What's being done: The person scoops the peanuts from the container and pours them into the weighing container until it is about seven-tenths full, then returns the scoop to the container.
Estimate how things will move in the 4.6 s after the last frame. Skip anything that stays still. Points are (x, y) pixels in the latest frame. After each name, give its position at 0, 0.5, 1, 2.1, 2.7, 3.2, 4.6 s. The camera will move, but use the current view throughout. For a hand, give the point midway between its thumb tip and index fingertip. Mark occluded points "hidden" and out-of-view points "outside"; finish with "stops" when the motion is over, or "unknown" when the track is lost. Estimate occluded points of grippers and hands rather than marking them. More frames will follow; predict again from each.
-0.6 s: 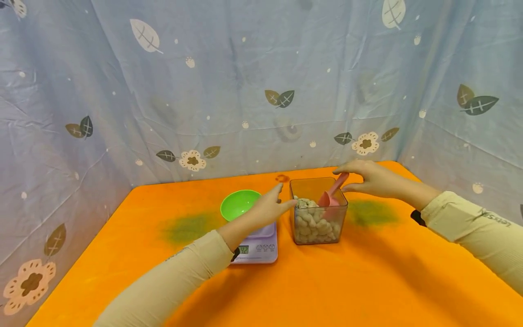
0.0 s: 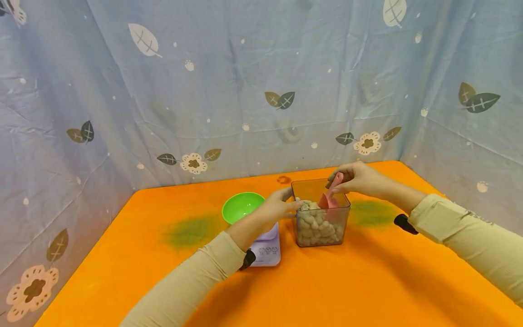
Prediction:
pink plastic scoop: (331, 195) (329, 196) (324, 196) (320, 194) (323, 193) (326, 190) (298, 169)
first scoopful of peanuts: hidden hidden hidden (306, 197) (310, 197) (311, 193) (287, 169)
left hand: (302, 195) (301, 195) (300, 196) (300, 196) (300, 195) (300, 195) (230, 192)
right hand: (332, 187) (327, 188) (328, 186) (330, 183) (337, 180) (348, 178) (325, 159)

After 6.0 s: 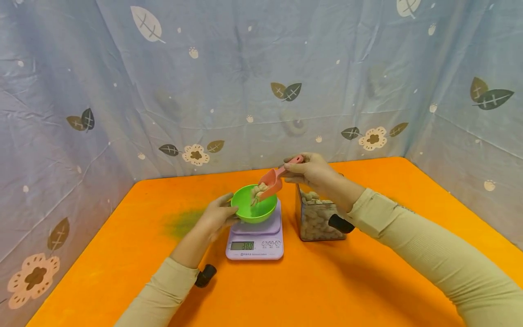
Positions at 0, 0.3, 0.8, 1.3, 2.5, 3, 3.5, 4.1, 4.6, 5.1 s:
pink plastic scoop: (275, 178) (285, 169) (325, 159) (346, 167) (341, 184) (329, 185) (330, 190) (327, 190) (325, 187) (324, 187)
first scoopful of peanuts: (258, 193) (253, 210) stops
left hand: (235, 202) (234, 202) (222, 196) (241, 189) (301, 190) unknown
right hand: (287, 162) (301, 154) (351, 146) (372, 154) (345, 173) (333, 175) (336, 178) (335, 175) (332, 173) (340, 172)

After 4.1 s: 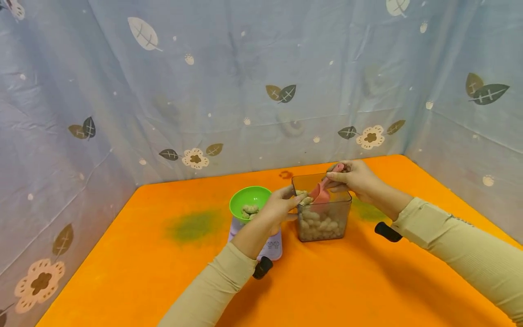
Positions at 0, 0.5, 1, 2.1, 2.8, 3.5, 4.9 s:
pink plastic scoop: (322, 191) (320, 189) (319, 188) (332, 181) (320, 186) (319, 190) (324, 185)
second scoopful of peanuts: hidden hidden hidden hidden hidden (306, 200) (305, 189)
right hand: (329, 176) (326, 174) (334, 172) (340, 170) (329, 175) (328, 177) (347, 172)

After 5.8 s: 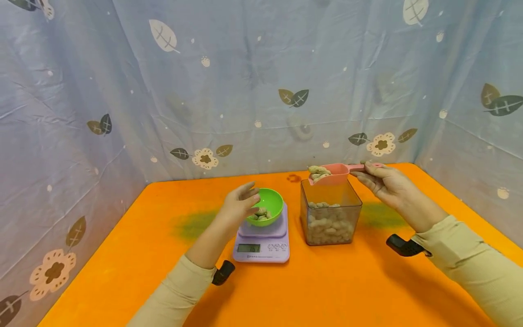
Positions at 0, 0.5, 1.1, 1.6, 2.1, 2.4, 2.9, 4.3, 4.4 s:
pink plastic scoop: (339, 172) (320, 166) (297, 173) (284, 178) (305, 166) (326, 164) (340, 181) (328, 190) (323, 191)
second scoopful of peanuts: (320, 173) (300, 167) (280, 177) (263, 201) stops
left hand: (257, 190) (237, 192) (240, 204) (240, 205) (239, 205) (233, 202) (249, 192) (310, 199) (309, 198)
right hand: (368, 162) (346, 156) (318, 159) (298, 161) (327, 150) (351, 150) (356, 166) (338, 176) (335, 176)

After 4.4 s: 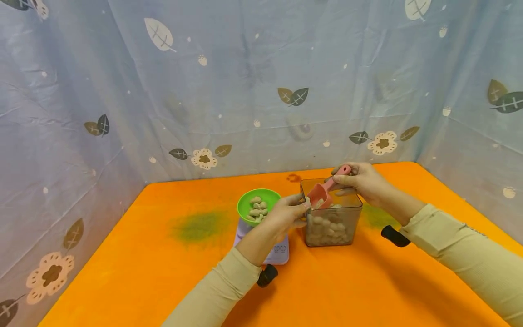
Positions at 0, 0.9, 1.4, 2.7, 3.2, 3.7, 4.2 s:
pink plastic scoop: (323, 192) (335, 181) (324, 187) (331, 183) (337, 178) (321, 170) (294, 179)
third scoopful of peanuts: (314, 203) (311, 190) (309, 196) (311, 190) (314, 184) (298, 174) (274, 186)
left hand: (308, 199) (291, 196) (287, 198) (309, 202) (296, 200) (252, 195) (235, 204)
right hand: (335, 176) (359, 169) (343, 173) (354, 173) (364, 168) (347, 160) (314, 166)

